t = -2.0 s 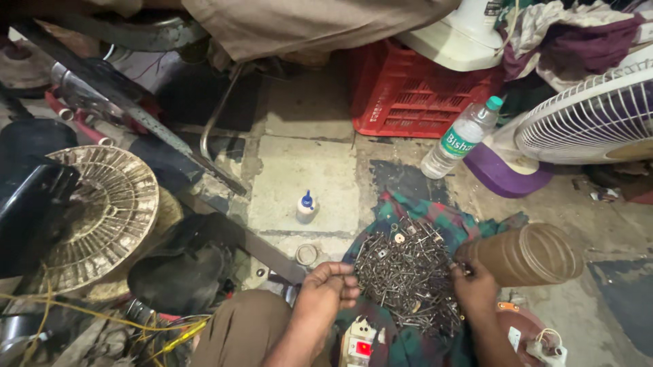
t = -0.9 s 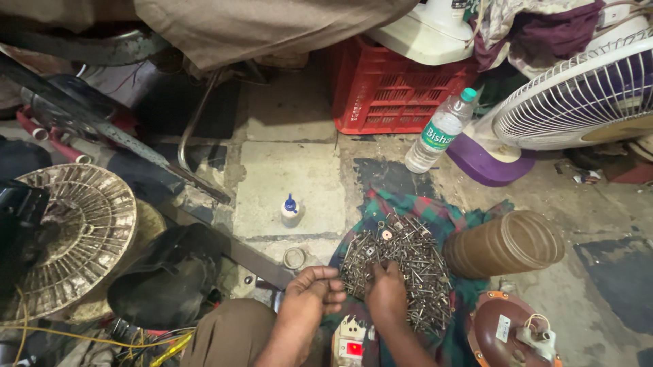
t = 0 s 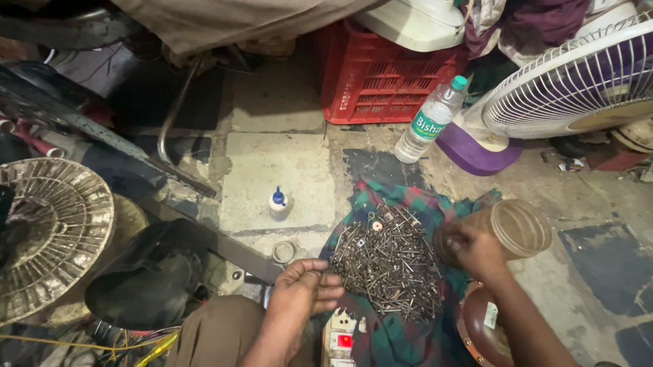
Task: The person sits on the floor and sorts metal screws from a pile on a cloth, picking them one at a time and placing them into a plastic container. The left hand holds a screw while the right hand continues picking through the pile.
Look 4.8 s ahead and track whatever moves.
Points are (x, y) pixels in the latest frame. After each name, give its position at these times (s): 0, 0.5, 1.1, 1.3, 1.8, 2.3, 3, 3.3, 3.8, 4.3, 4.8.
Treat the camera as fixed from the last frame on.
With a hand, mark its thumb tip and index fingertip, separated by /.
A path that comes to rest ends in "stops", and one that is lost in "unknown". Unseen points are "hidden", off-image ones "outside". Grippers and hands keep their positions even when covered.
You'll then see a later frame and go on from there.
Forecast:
right hand: (450, 242)/(449, 231) (420, 270)/(420, 258) (434, 269)/(428, 257) (422, 254)/(425, 235) (390, 281)/(387, 264) (428, 259)/(426, 246) (403, 301)/(389, 258) (405, 250)/(405, 239) (406, 291)/(395, 241) (413, 240)/(418, 231) (361, 283)/(362, 253)

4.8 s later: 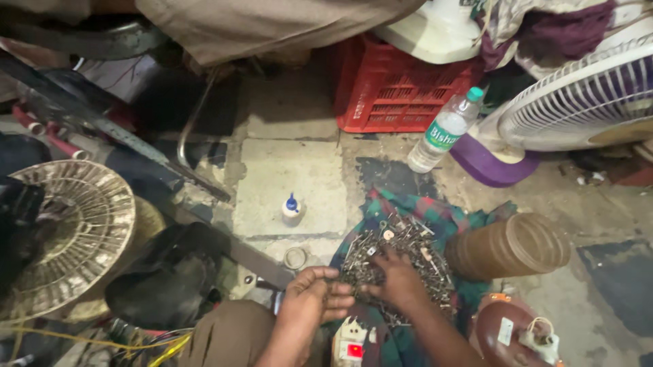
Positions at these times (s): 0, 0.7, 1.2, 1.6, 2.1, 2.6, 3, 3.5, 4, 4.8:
small bunch of metal screws: hidden hidden (438, 262) (556, 225) hidden hidden hidden hidden hidden hidden
small bunch of metal screws: hidden hidden hidden hidden hidden hidden (422, 270) (537, 235) hidden hidden
right hand: (370, 292)/(372, 262) (428, 270)/(435, 252) (437, 255)/(438, 252) (553, 224)/(557, 220) (434, 242)/(433, 224) (380, 297)/(385, 273) (413, 267)/(411, 259) (538, 219)/(533, 216) (488, 226)/(490, 218) (387, 269)/(393, 255)

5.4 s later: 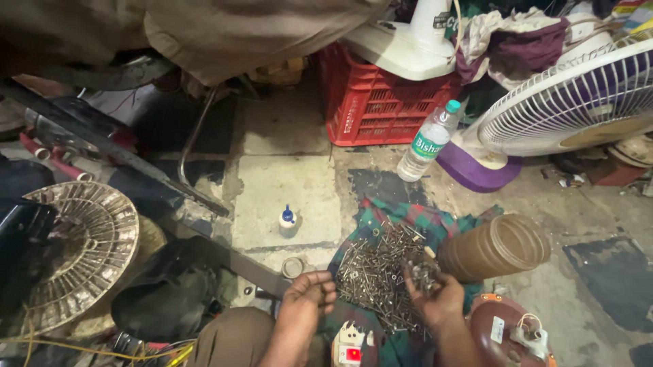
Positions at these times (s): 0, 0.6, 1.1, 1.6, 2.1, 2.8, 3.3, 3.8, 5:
large handful of metal screws: (424, 275) (416, 270) (408, 267) (541, 235) hidden hidden hidden hidden hidden
right hand: (437, 269)/(422, 253) (432, 265)/(414, 244) (427, 260)/(410, 245) (563, 211)/(542, 224) (480, 238)/(486, 226) (413, 256)/(419, 247) (426, 267)/(427, 244) (395, 307)/(391, 276) (408, 262)/(405, 257)

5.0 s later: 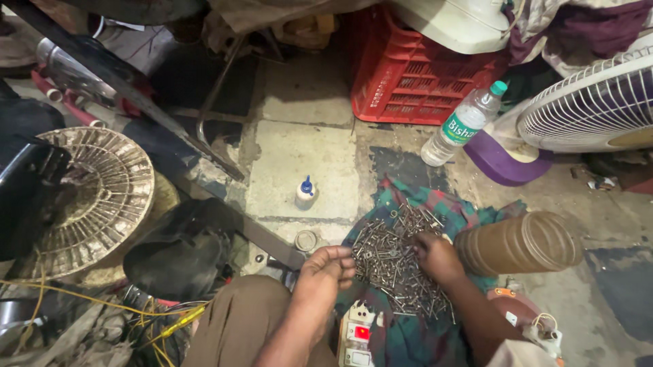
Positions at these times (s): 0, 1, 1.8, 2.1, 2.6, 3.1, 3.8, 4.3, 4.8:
small metal screw: (338, 260) (338, 261) (347, 264) (395, 275) (356, 273) (345, 267) (340, 276) stops
left hand: (340, 264)/(350, 254) (341, 266)/(350, 255) (355, 266)/(361, 259) (383, 268)/(389, 258) (354, 268)/(365, 265) (346, 268)/(355, 265) (339, 279)/(345, 271) stops
right hand: (417, 248)/(415, 243) (411, 278)/(416, 270) (427, 250)/(420, 232) (442, 248)/(435, 235) (394, 262)/(391, 244) (408, 275)/(399, 244) (392, 311)/(389, 288) (415, 315)/(402, 276) (411, 264)/(411, 253)

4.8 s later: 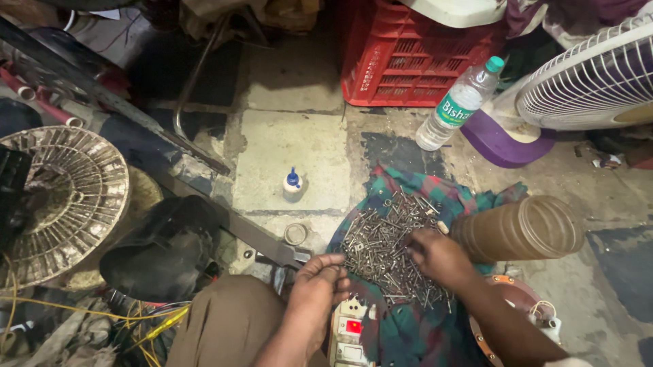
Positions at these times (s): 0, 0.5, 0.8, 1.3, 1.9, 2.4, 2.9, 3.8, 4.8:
small metal screw: (336, 266) (336, 266) (351, 276) (348, 271) (352, 271) (315, 254) (316, 255) stops
left hand: (336, 271)/(343, 261) (336, 270)/(342, 261) (351, 275)/(356, 267) (346, 276)/(353, 269) (350, 277)/(357, 269) (317, 258)/(320, 244) (318, 259)/(323, 246) (319, 256)/(325, 244) (321, 257)/(329, 247)
right hand: (408, 252)/(408, 241) (403, 257)/(398, 242) (394, 333)/(387, 308) (397, 337)/(394, 335) (400, 261)/(392, 244) (399, 266)/(388, 249) (407, 258)/(403, 236) (381, 283)/(378, 263) (380, 270)/(391, 249)

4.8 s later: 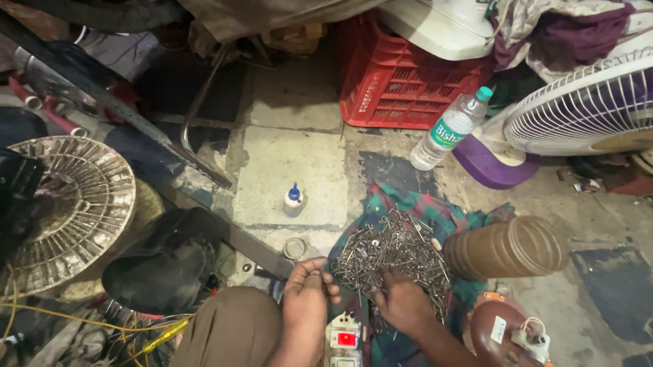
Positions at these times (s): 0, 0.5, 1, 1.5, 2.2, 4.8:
right hand: (374, 287)/(384, 267) (385, 291)/(386, 275) (411, 258)/(412, 239) (393, 255)/(395, 244) (393, 259)/(400, 252) unknown

